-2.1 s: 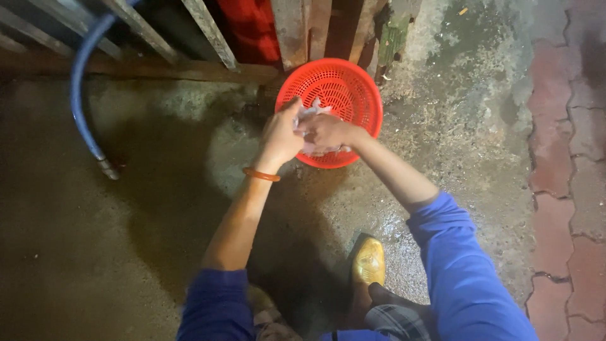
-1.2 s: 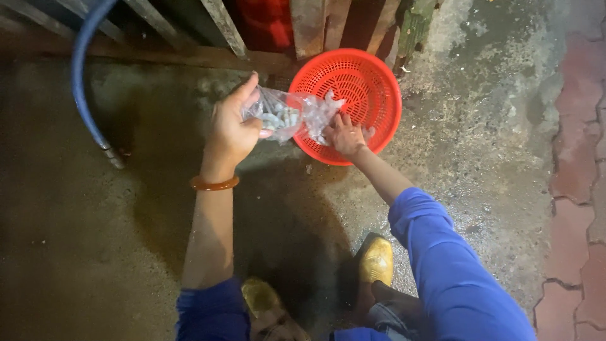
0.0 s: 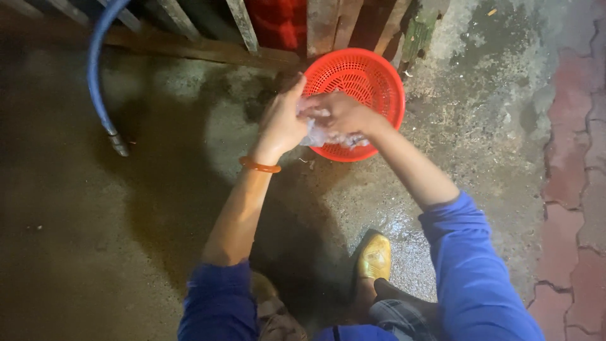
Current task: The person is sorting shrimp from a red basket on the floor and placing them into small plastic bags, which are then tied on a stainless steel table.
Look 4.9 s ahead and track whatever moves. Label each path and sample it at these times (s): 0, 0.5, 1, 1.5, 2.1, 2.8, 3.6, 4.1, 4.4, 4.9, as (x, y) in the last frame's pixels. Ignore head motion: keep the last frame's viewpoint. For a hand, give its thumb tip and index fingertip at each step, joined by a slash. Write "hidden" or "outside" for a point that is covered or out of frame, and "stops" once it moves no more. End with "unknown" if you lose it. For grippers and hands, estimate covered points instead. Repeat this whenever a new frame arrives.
small clear plastic bag: (315, 129) (283, 156) (294, 140) (316, 128) (313, 134) (295, 129) (296, 113) (286, 115) (278, 108) (259, 112)
left hand: (298, 119)/(304, 81) (276, 117)/(284, 86) (282, 106)/(289, 62) (269, 119)/(265, 123) (317, 116)/(299, 107) (287, 94)/(275, 94) (279, 91)/(275, 88) (267, 92)/(263, 90) (255, 87)/(253, 87) (224, 79)/(221, 77)
right hand: (311, 128)/(294, 106) (315, 145)/(313, 131) (292, 115)/(285, 117) (318, 112)/(319, 111) (310, 115)/(308, 112) (343, 139)/(348, 133) (336, 127)/(338, 126) (332, 123)/(334, 122) (353, 112)/(351, 110) (327, 129)/(322, 123)

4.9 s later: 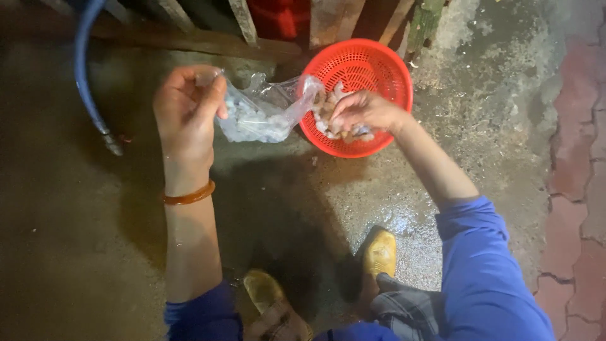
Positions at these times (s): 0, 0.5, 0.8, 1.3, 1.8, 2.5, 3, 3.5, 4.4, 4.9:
small clear plastic bag: (260, 114) (232, 112) (236, 111) (236, 107) (241, 104) (241, 106) (248, 121) (232, 115) hidden hidden
left hand: (221, 78)/(218, 76) (178, 80)/(174, 82) (186, 81)/(182, 84) (193, 78)/(188, 79) (197, 81)/(192, 78) (201, 85)/(196, 82) (204, 96)/(196, 89) (175, 111)/(171, 88) unknown
right hand: (330, 126)/(324, 119) (333, 117)/(336, 100) (327, 118)/(324, 119) (342, 110)/(340, 110) (312, 103)/(315, 105) (342, 93)/(344, 96) (341, 108)/(334, 123) (316, 165)/(312, 168) unknown

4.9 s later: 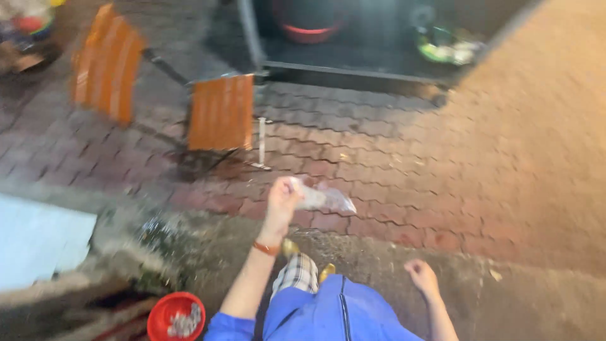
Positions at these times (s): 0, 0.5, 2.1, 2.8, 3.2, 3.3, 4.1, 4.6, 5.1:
small clear plastic bag: (324, 198) (364, 43) outside outside outside outside outside outside hidden
small clear plastic bag: hidden hidden hidden hidden hidden outside outside (353, 6) (295, 136)
left hand: (302, 193)/(295, 185) (366, 4)/outside outside outside outside outside outside (344, 6)/(327, 1) (305, 165)/(308, 146)
right hand: (404, 265)/(404, 267) (396, 219)/(393, 220) unknown

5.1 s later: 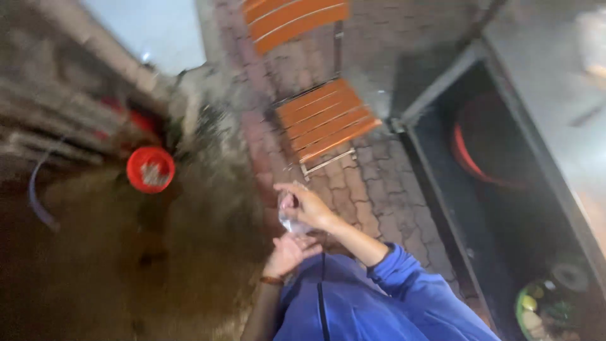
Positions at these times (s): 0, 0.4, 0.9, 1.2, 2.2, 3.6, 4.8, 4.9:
small clear plastic bag: (293, 216) (198, 230) (141, 214) (103, 222) outside (100, 194) (124, 183) (122, 176)
left hand: (275, 236)/(300, 228) (181, 250)/(192, 241) (131, 220)/(132, 220) (100, 211)/(97, 216) outside (82, 187)/(89, 191) (117, 176)/(118, 173) (115, 176)/(116, 173)
right hand: (284, 213)/(277, 188) (197, 222)/(185, 205) (124, 207)/(110, 194) (104, 216)/(89, 206) (79, 186)/(71, 172) (157, 186)/(146, 175) (117, 181)/(120, 176) (118, 181)/(119, 176)

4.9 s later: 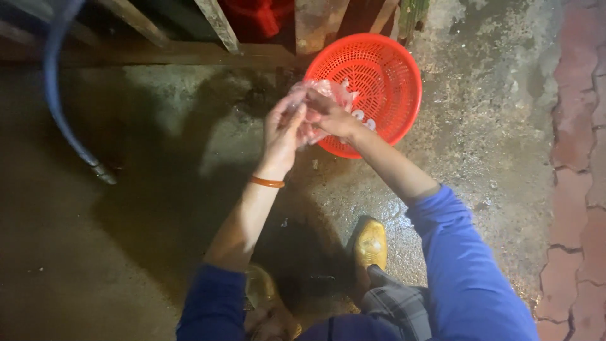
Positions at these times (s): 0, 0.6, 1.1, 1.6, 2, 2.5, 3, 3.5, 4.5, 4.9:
small clear plastic bag: (320, 109) (275, 100) (286, 108) (295, 124) (279, 116) (278, 107) (295, 119) (301, 130) (295, 115) (304, 122)
bunch of peeled shrimp: (352, 112) (352, 112) (352, 112) (352, 112) (352, 112) (352, 112) (340, 115) (351, 129) stops
left hand: (302, 105)/(300, 92) (247, 93)/(238, 72) (262, 96)/(252, 75) (291, 98)/(285, 79) (250, 90)/(242, 69) (246, 96)/(239, 76) (272, 101)/(269, 82) (287, 95)/(284, 77) (270, 98)/(265, 78) (287, 101)/(283, 82)
right hand: (299, 119)/(294, 100) (340, 129)/(339, 119) (340, 111)/(342, 120) (290, 131)/(283, 106) (317, 120)/(317, 75) (328, 129)/(322, 124) (339, 108)/(337, 110) (306, 127)/(297, 113) (349, 129)/(352, 130) (336, 116)/(331, 95)

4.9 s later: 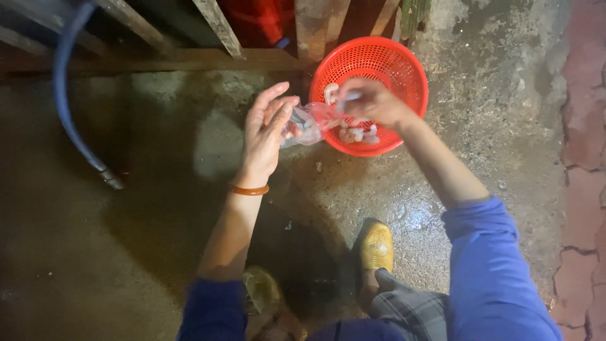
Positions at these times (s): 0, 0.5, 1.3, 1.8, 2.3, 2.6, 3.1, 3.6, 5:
small clear plastic bag: (306, 124) (296, 114) (298, 111) (295, 114) (287, 117) (298, 122) (300, 116) (298, 117) (294, 123)
bunch of peeled shrimp: (356, 133) (356, 133) (356, 133) (356, 133) (353, 127) (352, 124) (363, 113) (305, 114) (292, 127)
left hand: (288, 104)/(284, 85) (272, 101)/(267, 81) (268, 102)/(265, 83) (270, 97)/(269, 82) (259, 99)/(258, 81) (261, 103)/(259, 83) (273, 98)/(273, 80) (268, 98)/(272, 84) (267, 109)/(267, 90)
right hand: (339, 118)/(333, 96) (339, 92)/(335, 83) (335, 111)/(341, 101) (326, 99)/(320, 88) (343, 132)/(325, 121) (339, 128)/(327, 120) (356, 107)/(353, 95) (320, 109)/(308, 97) (351, 105)/(356, 110)

